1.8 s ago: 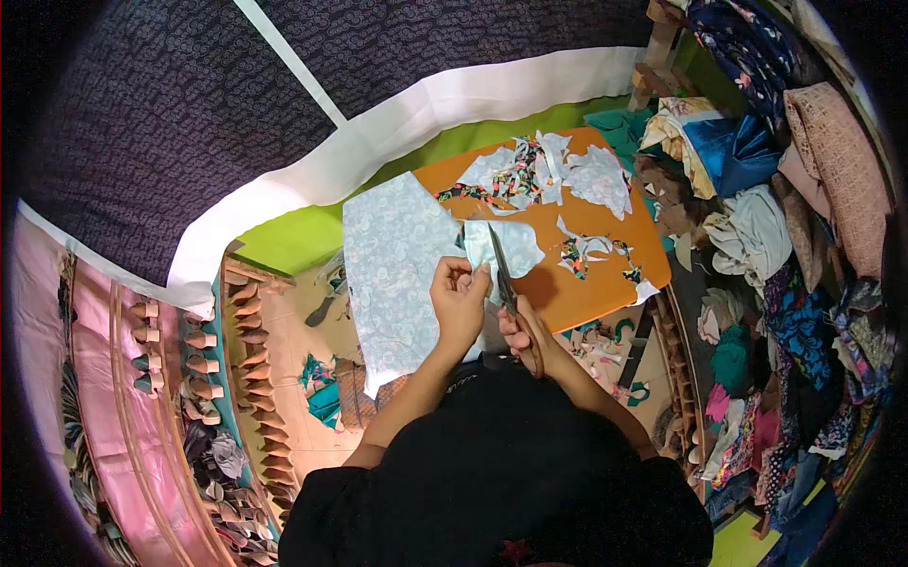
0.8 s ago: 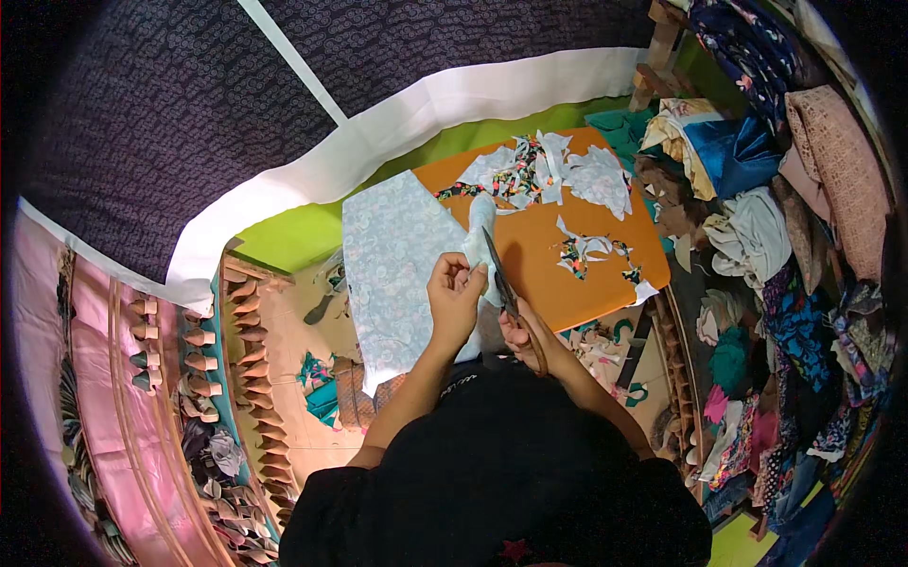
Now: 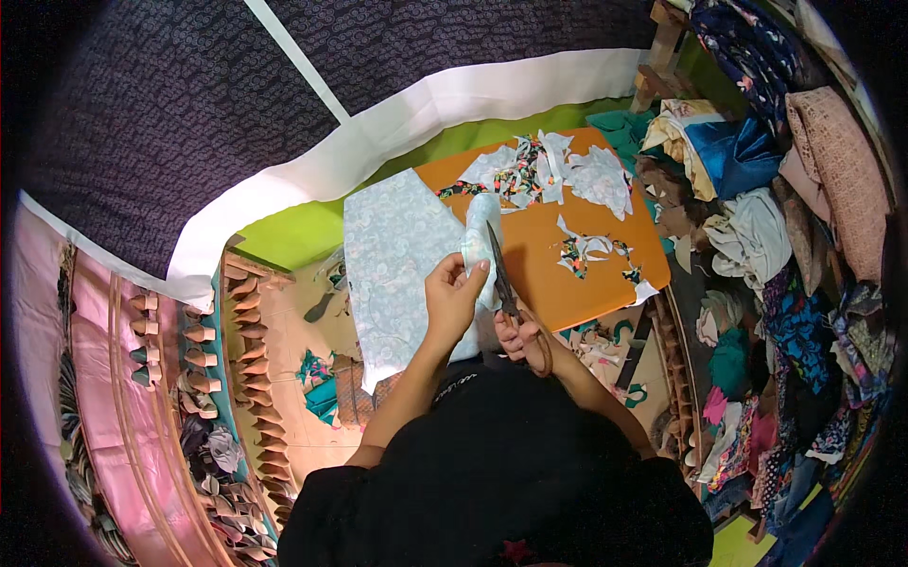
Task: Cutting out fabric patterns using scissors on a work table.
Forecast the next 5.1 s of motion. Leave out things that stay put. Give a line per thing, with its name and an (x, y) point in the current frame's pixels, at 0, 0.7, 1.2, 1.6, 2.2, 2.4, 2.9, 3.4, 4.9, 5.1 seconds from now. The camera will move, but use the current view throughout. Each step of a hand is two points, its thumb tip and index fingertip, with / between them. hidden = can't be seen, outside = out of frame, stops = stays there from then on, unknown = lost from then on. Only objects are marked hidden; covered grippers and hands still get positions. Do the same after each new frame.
small pale blue fabric piece: (480, 241) (488, 236) (484, 235) (479, 238) (472, 242) (471, 242) (472, 242) (471, 248) (464, 251) (463, 250)
left hand: (485, 262)/(482, 260) (490, 265)/(488, 261) (487, 265)/(486, 259) (485, 268)/(484, 260) (467, 257)/(463, 250) (469, 258)/(462, 246) (472, 259)/(458, 241) (470, 265)/(453, 241) (472, 269)/(455, 243) (470, 268)/(452, 250)
right hand: (507, 317)/(498, 324) (521, 310)/(498, 321) (526, 290)/(503, 308) (517, 297)/(507, 310) (508, 302)/(499, 315) (508, 304)/(499, 315) (510, 303)/(498, 314) (514, 298)/(500, 319) (507, 307)/(498, 318) (515, 305)/(502, 320)

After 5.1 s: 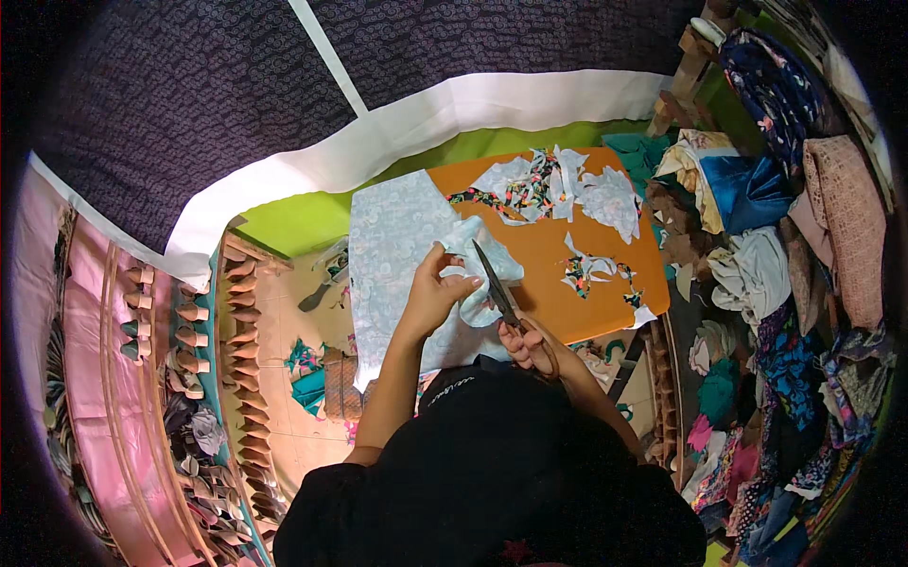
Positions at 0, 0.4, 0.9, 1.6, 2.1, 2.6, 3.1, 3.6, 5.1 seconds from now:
small pale blue fabric piece: (474, 261) (467, 265) (469, 270) (471, 274) (472, 275) (474, 279) (475, 280) (475, 273) (476, 283)
left hand: (479, 280)/(462, 259) (472, 283)/(460, 254) (480, 294)/(470, 249) (476, 300)/(473, 257) (476, 299)/(475, 252) (478, 306)/(479, 261) (474, 311)/(473, 262) (473, 309)/(469, 251) (467, 292)/(484, 313)
right hand: (519, 320)/(504, 333) (522, 317)/(508, 338) (517, 331)/(506, 336) (517, 324)/(511, 340) (513, 330)/(512, 343) (513, 330)/(508, 338) (513, 326)/(509, 344) (526, 327)/(524, 347) (506, 301)/(499, 328)

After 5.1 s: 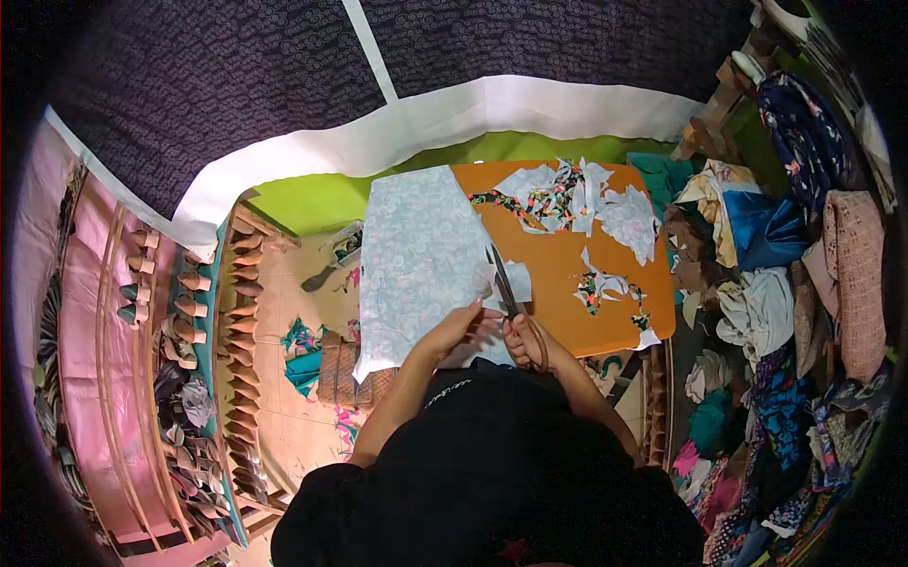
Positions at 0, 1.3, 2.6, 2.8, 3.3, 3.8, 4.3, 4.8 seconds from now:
small pale blue fabric piece: (491, 288) (476, 277) (471, 267) stops
left hand: (480, 296)/(495, 318) (476, 269)/(464, 271) (478, 271)/(466, 268) (481, 273)/(468, 269) (485, 279)/(476, 268) (485, 282)/(479, 266) stops

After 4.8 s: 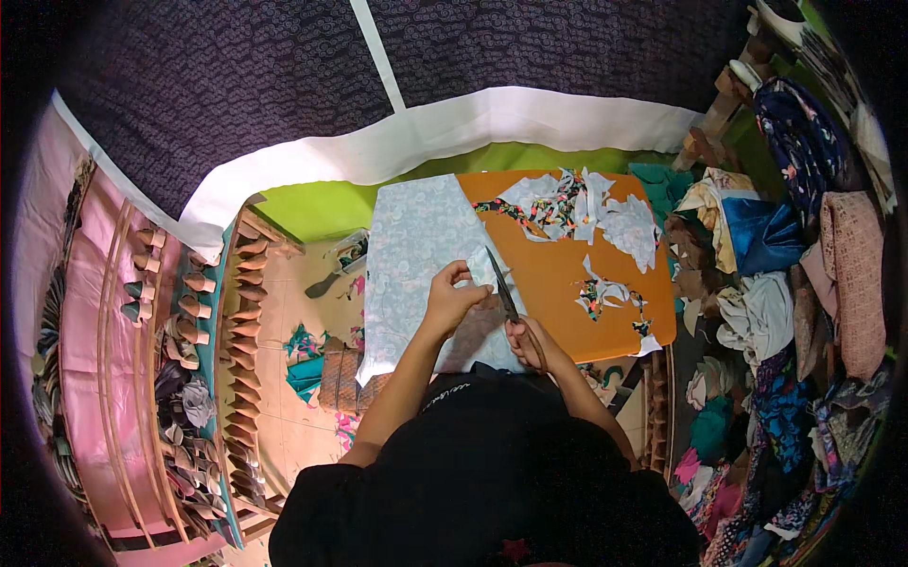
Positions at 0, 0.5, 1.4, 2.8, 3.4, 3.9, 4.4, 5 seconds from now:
left hand: (489, 291)/(482, 271) (491, 292)/(482, 275) (491, 281)/(481, 274) (490, 278)/(484, 272) (491, 281)/(485, 275) (491, 285)/(487, 278) (492, 287)/(487, 280) (484, 272)/(475, 268)
right hand: (525, 314)/(509, 333) (520, 317)/(510, 335) (513, 323)/(499, 334) (509, 328)/(507, 330) (522, 316)/(512, 329) (522, 331)/(513, 332) (525, 319)/(515, 335) (521, 315)/(503, 331)

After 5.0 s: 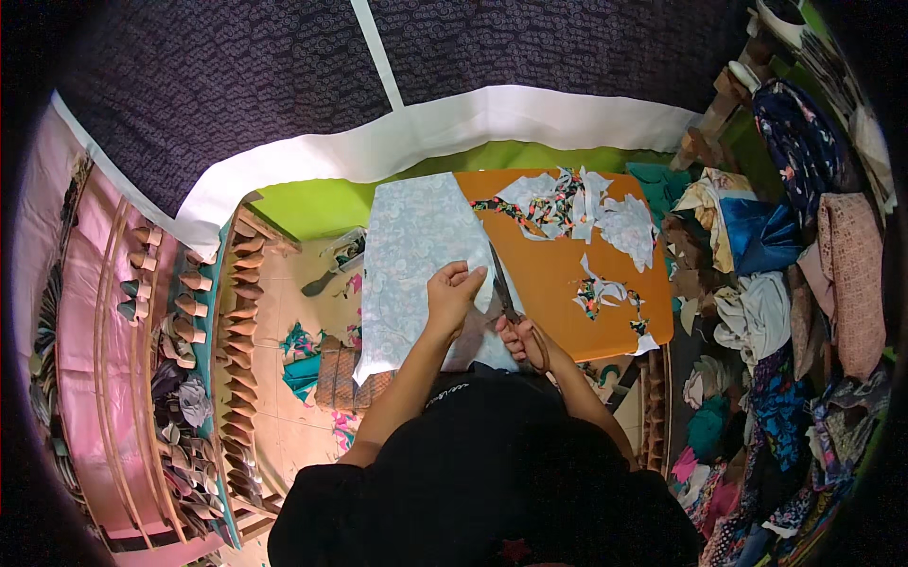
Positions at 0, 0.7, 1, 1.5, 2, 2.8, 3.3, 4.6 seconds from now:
large metal scissors: (508, 306) (506, 304) (506, 304) (507, 303) (509, 301) (524, 317) (529, 318) (565, 276)
small pale blue fabric piece: (482, 282) (485, 276) (485, 275) (486, 275) (487, 274) (481, 285) (466, 276) (540, 251)
left hand: (482, 271)/(474, 267) (490, 275)/(481, 271) (488, 274)/(479, 271) (488, 274)/(480, 271) (490, 275)/(483, 271) (483, 280)/(476, 265) (463, 269)/(466, 268) (546, 258)/(528, 245)
right hand: (520, 313)/(501, 330) (520, 315)/(501, 329) (521, 317)/(502, 329) (527, 330)/(505, 330) (519, 320)/(507, 327) (508, 345)/(532, 326) (514, 345)/(551, 320) (568, 293)/(561, 297)

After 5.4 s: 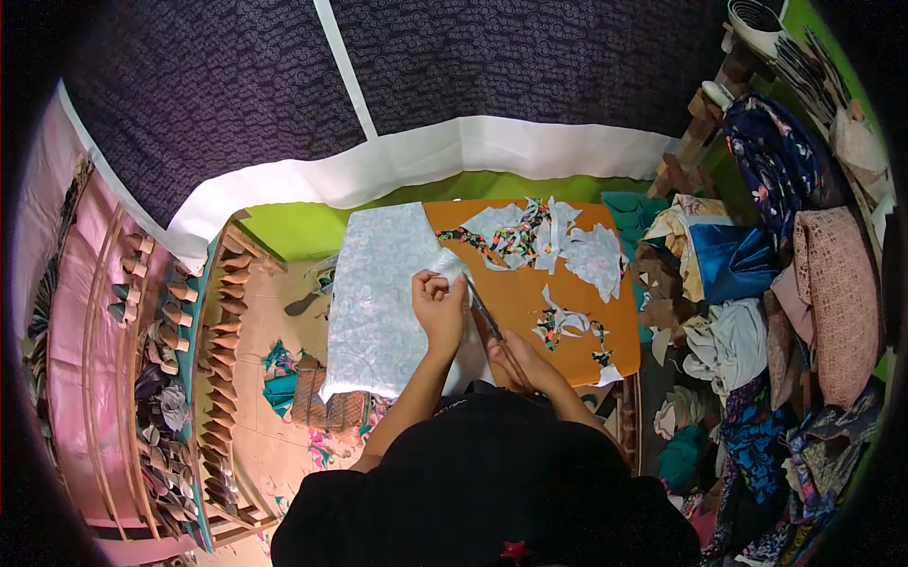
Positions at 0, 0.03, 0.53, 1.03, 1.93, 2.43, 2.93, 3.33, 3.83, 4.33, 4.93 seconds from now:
large metal scissors: (491, 326) (488, 327) (475, 325) (470, 328) (470, 327) (471, 327) (475, 325) (469, 330) (474, 327) stops
small pale blue fabric piece: (451, 269) (448, 271) (445, 288) (445, 302) (444, 296) (445, 297) (446, 295) (441, 293) (447, 291) (444, 287) (439, 290)
left hand: (462, 277)/(440, 274) (456, 277)/(435, 274) (454, 295)/(433, 290) (452, 299)/(433, 294) (451, 295)/(430, 293) (452, 296)/(431, 292) (452, 297)/(433, 292) (447, 294)/(429, 290) (455, 298)/(435, 291) (462, 307)/(435, 283) (455, 300)/(426, 292)
right hand: (492, 348)/(498, 347) (491, 350)/(497, 348) (472, 349)/(475, 347) (475, 343)/(468, 351) (480, 334)/(469, 353) (476, 343)/(472, 354) (484, 333)/(473, 346) (473, 354)/(473, 352) (475, 345)/(474, 351) (488, 343)/(479, 345) (483, 348)/(480, 354)

